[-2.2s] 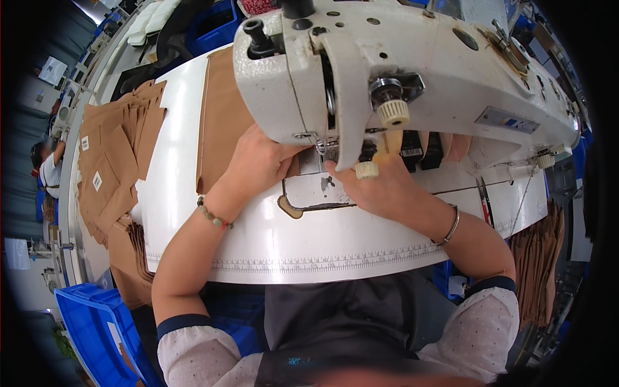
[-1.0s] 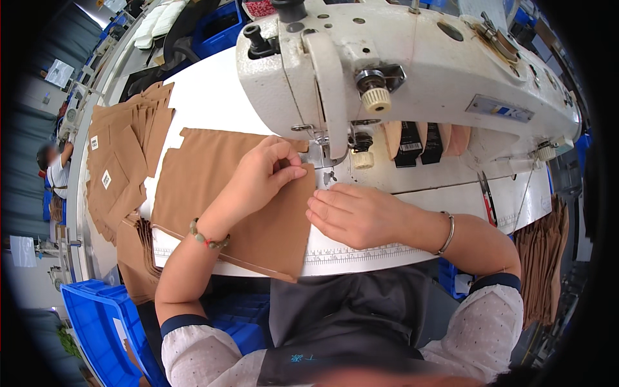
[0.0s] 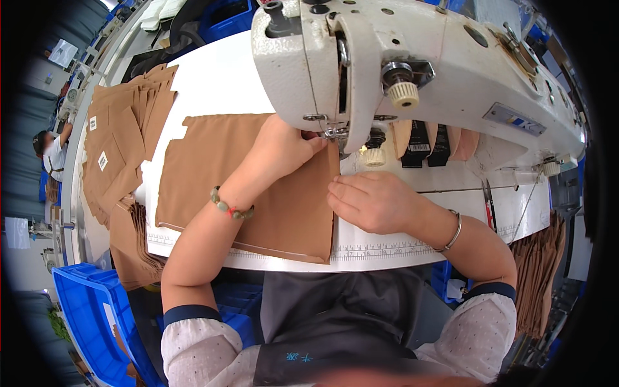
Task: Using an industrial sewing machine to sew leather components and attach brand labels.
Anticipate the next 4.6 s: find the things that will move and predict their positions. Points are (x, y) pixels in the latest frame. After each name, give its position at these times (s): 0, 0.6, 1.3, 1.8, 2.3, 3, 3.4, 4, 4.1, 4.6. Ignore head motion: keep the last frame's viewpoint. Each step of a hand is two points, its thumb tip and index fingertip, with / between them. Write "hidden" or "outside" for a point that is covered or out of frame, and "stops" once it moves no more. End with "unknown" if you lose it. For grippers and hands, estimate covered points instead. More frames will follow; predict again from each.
brown fabric pouch lining: (250, 184) (245, 184) (241, 190) (245, 187) (247, 184) (241, 147) (237, 126) stops
left hand: (323, 140)/(324, 121) (316, 169)/(306, 143) (306, 252)/(305, 254) (310, 258)/(311, 259) (320, 235)/(323, 214) (313, 178)/(321, 168) (312, 151)/(320, 141) (320, 176)/(322, 168) (318, 178)/(322, 170) (310, 185)/(320, 178)
right hand: (344, 208)/(341, 201) (344, 231)/(338, 224) (337, 260)/(330, 250) (343, 264)/(340, 257) (345, 263)/(350, 260) (344, 216)/(352, 215) (346, 183)/(351, 184) (346, 170)/(345, 169) (346, 169)/(344, 169) (353, 185)/(347, 178)

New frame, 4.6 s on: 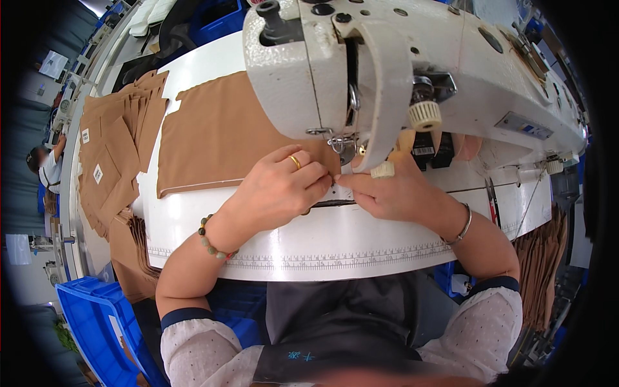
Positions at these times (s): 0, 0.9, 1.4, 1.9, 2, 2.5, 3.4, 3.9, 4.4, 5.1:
brown fabric pouch lining: (232, 131) (224, 123) (222, 123) (208, 175) (207, 206) (280, 312) (293, 280) (278, 309) (282, 302) (239, 305)
left hand: (312, 191)/(321, 182) (304, 164)/(321, 151) (298, 162)/(311, 149) (234, 201)/(206, 201) (221, 234)/(185, 234) (290, 306)/(276, 300) (274, 236)/(265, 228) (257, 266)/(258, 259) (260, 251)/(268, 249) (213, 241)/(218, 237)
right hand: (356, 188)/(349, 182) (352, 172)/(354, 167) (355, 176)/(357, 172) (321, 229)/(322, 189) (298, 260)/(310, 181) (283, 313)/(270, 281) (346, 298)/(350, 263) (322, 282)/(326, 275) (334, 286)/(339, 265) (300, 306)/(282, 308)

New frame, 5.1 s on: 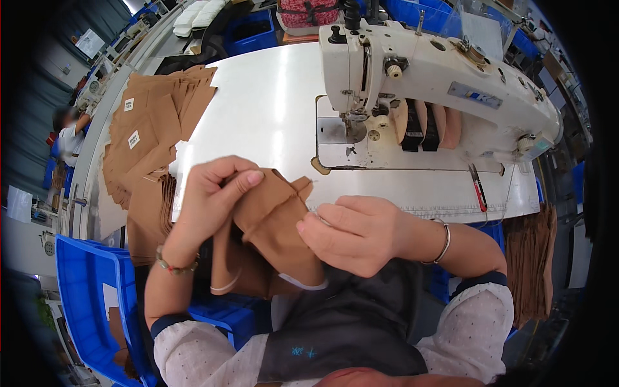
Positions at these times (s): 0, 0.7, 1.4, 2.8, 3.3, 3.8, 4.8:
brown fabric pouch lining: (271, 230) (283, 174) (285, 165) (272, 143) (265, 136) (256, 147) (258, 161)
left hand: (260, 172)/(262, 174) (333, 141)/(328, 139) (336, 131)/(336, 118) (331, 147)/(334, 135) (332, 133)/(329, 128) (217, 117)/(210, 116) (270, 165)/(271, 157)
right hand: (324, 232)/(311, 225) (348, 195)/(354, 192) (351, 186)/(347, 172) (349, 171)/(347, 155) (351, 169)/(347, 152) (350, 168)/(346, 152) (350, 172)/(345, 159)

